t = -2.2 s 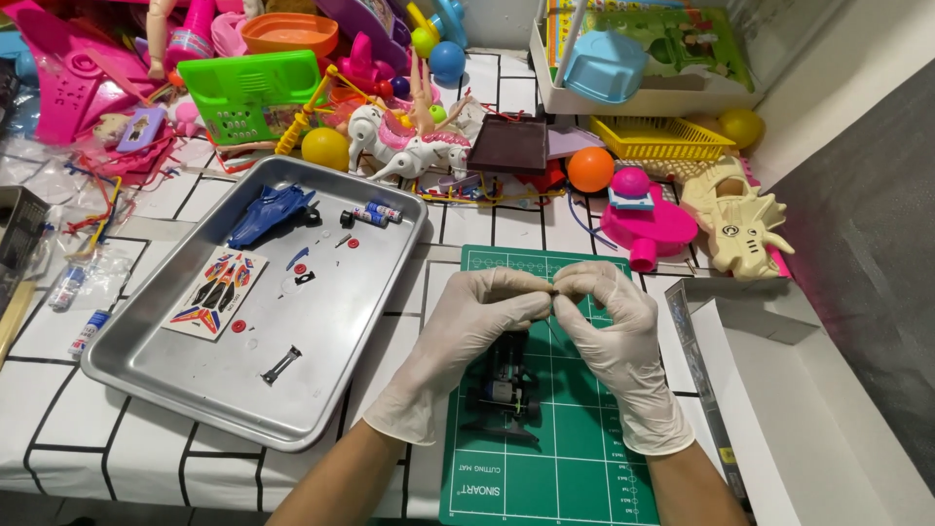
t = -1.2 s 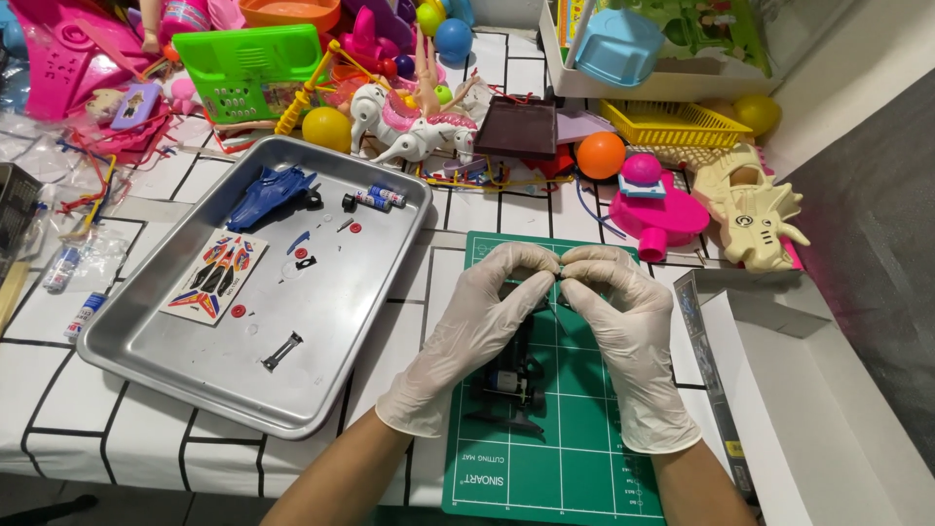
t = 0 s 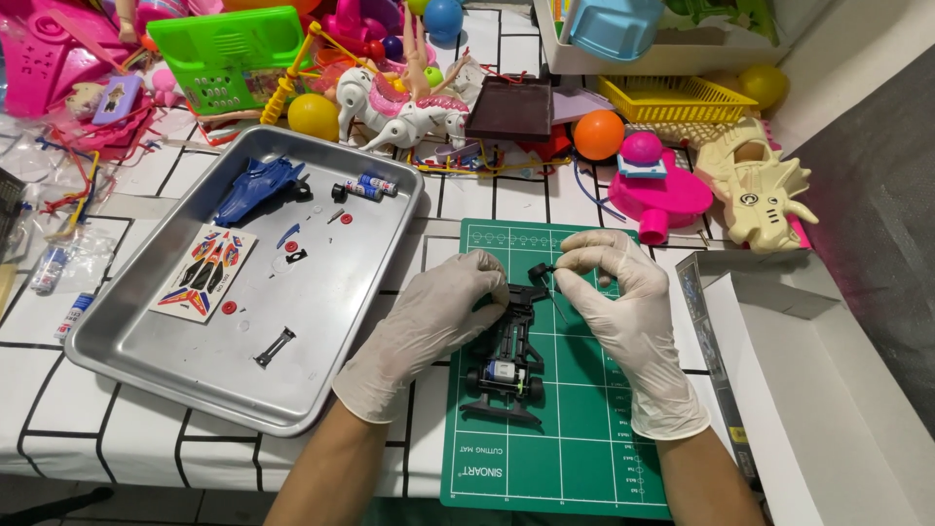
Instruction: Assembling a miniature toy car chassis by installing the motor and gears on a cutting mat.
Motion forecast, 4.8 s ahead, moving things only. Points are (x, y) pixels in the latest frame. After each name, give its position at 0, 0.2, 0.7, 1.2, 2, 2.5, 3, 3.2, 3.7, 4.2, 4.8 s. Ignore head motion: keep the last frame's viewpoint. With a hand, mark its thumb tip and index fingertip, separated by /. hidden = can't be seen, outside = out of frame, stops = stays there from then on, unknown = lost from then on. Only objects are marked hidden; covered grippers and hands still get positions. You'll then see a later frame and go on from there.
left hand: (499, 312)/(500, 308) (496, 311)/(497, 305) (498, 319)/(497, 314) (496, 307)/(500, 303) (498, 309)/(500, 305) (499, 307)/(498, 306) (501, 309)/(501, 307) (499, 310)/(501, 283) (497, 306)/(503, 279) (493, 305)/(494, 282) (505, 307)/(515, 281)
right hand: (559, 273)/(557, 267) (558, 273)/(556, 267) (559, 274)/(555, 269) (532, 304)/(533, 304) (527, 313)/(530, 317) (524, 310)/(528, 312) (518, 309)/(524, 311) (519, 311)/(524, 309) (520, 314)/(521, 309) (514, 311)/(514, 310) (526, 311)/(529, 314)

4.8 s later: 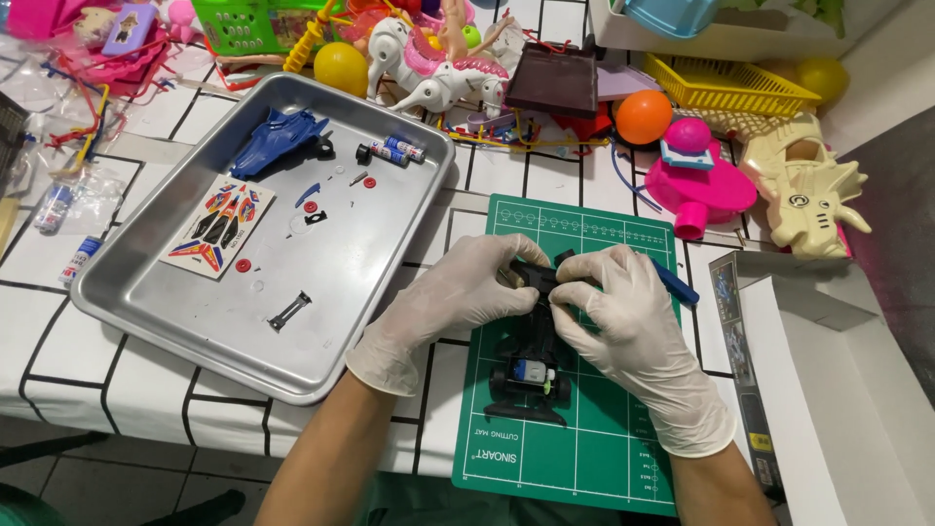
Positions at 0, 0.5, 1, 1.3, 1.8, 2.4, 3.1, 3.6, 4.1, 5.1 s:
black toy car chassis with motor: (535, 343) (545, 331) (544, 332) (546, 331) (543, 326) (546, 326) (542, 316) (544, 318) (543, 317) (550, 285)
left hand: (537, 293)/(546, 267) (543, 287)/(556, 259) (546, 287)/(554, 260) (548, 289)/(552, 261) (540, 281)/(545, 257) (543, 281)/(545, 256) (531, 276)/(537, 249) (533, 279)/(541, 251) (537, 280)/(537, 255) (601, 227)/(585, 264)
right hand: (554, 298)/(557, 302) (564, 279)/(558, 286) (565, 282)/(561, 293) (568, 282)/(561, 290) (565, 287)/(559, 277) (563, 278)/(558, 281) (585, 269)/(594, 223) (570, 281)/(584, 221) (564, 279)/(578, 231) (585, 252)/(600, 217)

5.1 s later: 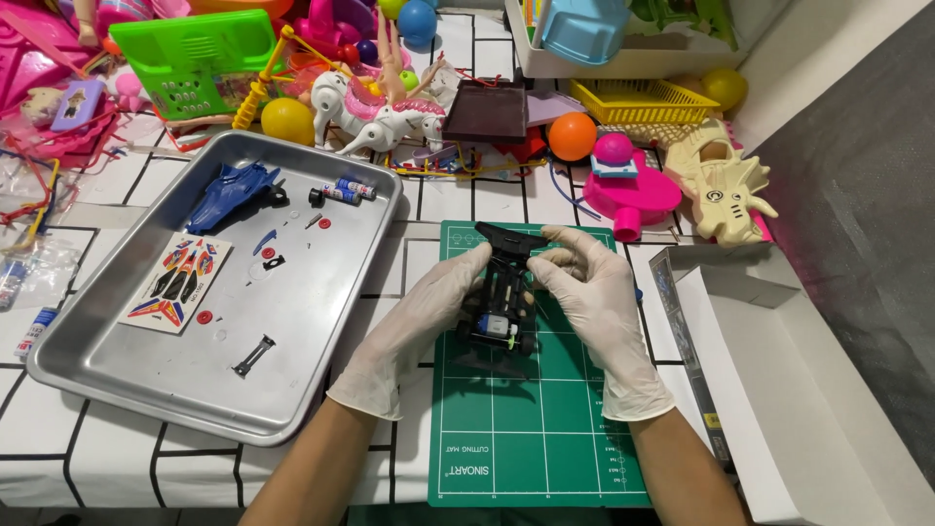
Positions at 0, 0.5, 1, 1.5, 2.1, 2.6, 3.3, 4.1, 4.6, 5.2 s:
black plastic gear cover: hidden hidden hidden (549, 308) (544, 301) (543, 279) (550, 285) (536, 296) (540, 295) (539, 261)
left hand: (530, 241)/(529, 275) (475, 270)/(482, 251) (532, 306)/(491, 250) (511, 272)/(485, 244) (495, 262)/(469, 240) (489, 261)/(480, 248) (485, 259)/(475, 249) (491, 272)/(477, 246) (488, 269)/(473, 246) (488, 277)/(489, 254)
right hand: (532, 265)/(542, 231) (531, 281)/(525, 256) (518, 279)/(520, 258) (536, 265)/(535, 253) (559, 298)/(547, 294) (561, 280)/(536, 263) (546, 292)/(532, 276) (553, 298)/(536, 271) (540, 303)/(532, 290) (540, 275)/(538, 253)

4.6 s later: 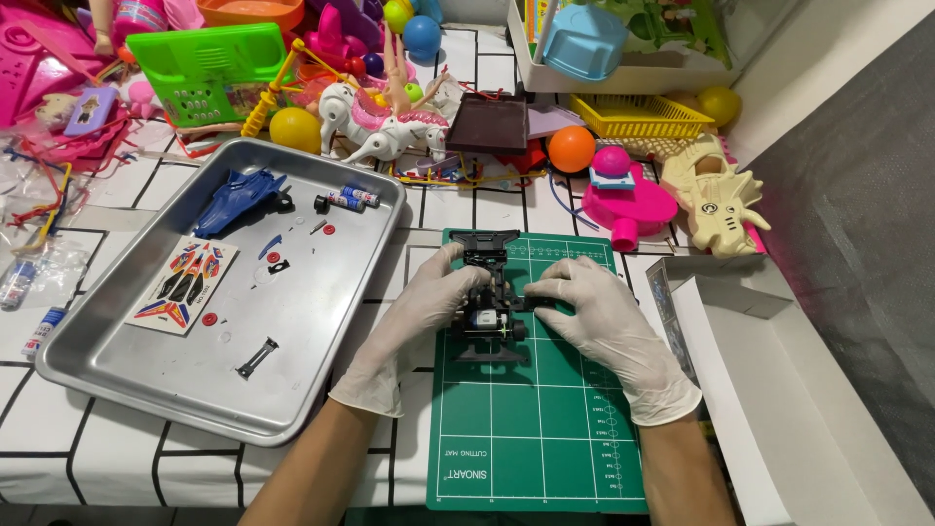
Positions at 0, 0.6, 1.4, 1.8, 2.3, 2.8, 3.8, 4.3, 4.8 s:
black toy car chassis with motor: (486, 297) (500, 304) (510, 316) (510, 319) (510, 322) (510, 321) stops
black plastic gear cover: (538, 301) (537, 266) (516, 277) (515, 279) hidden hidden hidden hidden hidden
left hand: (486, 275)/(472, 252) (486, 282)/(488, 260) (502, 307)/(517, 273) (509, 300)/(516, 282) (513, 275)/(515, 291) (512, 276)/(514, 291) (511, 260)/(516, 277) stops
right hand: (538, 309)/(529, 297) (537, 281)/(536, 259) (528, 286)/(519, 272) (529, 286)/(521, 275) (529, 290)/(521, 285) (529, 289)/(522, 285) (532, 277)/(553, 228) (520, 280)/(533, 241) (520, 280)/(533, 244)

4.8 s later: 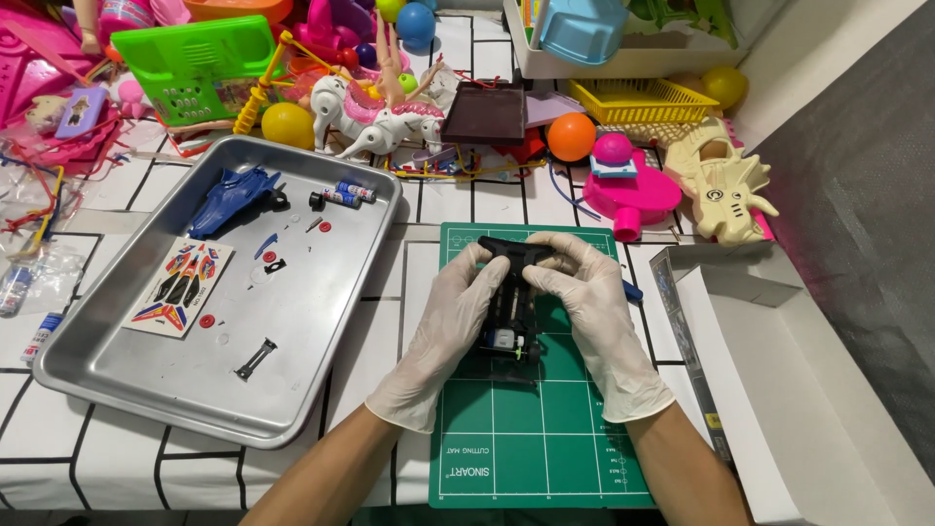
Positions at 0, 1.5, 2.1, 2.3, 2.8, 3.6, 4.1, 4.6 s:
black toy car chassis with motor: (510, 310) (502, 307) (506, 308) (504, 309) (504, 307) (469, 276) (426, 259) (427, 261)
left hand: (510, 259)/(518, 271) (511, 250)/(524, 276) (526, 293)/(535, 275) (520, 287)/(528, 265) (529, 277)/(510, 254) (450, 211)/(498, 231) (387, 204)/(433, 211) (396, 203)/(443, 216)
right hand: (517, 274)/(530, 237) (520, 255)/(515, 229) (529, 261)/(521, 230) (527, 261)/(518, 232) (526, 259)/(525, 221) (533, 250)/(532, 221) (458, 366)/(452, 331) (523, 324)/(489, 282)

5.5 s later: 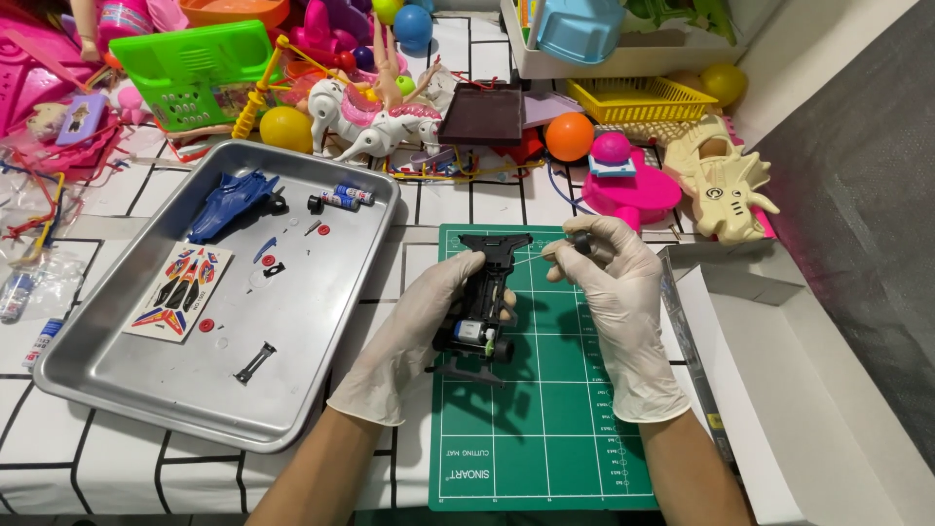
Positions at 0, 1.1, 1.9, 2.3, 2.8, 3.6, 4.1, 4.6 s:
black toy car chassis with motor: (481, 304) (485, 299) (489, 306) (489, 309) (491, 309) (494, 307) stops
small black wheel with axle: (580, 243) (537, 251) (533, 259) stops
left hand: (500, 253)/(503, 253) (503, 265)/(507, 252) (516, 272)/(515, 266) (517, 274)/(516, 269) (524, 279)/(515, 272) (508, 262)/(514, 273) (509, 269)/(498, 264) (505, 270)/(483, 257)
right hand: (554, 252)/(565, 225) (528, 258)/(532, 230) (522, 270)/(524, 239) (524, 268)/(524, 244) (525, 269)/(524, 244) (521, 274)/(527, 242) (525, 274)/(538, 237) (521, 269)/(525, 242)

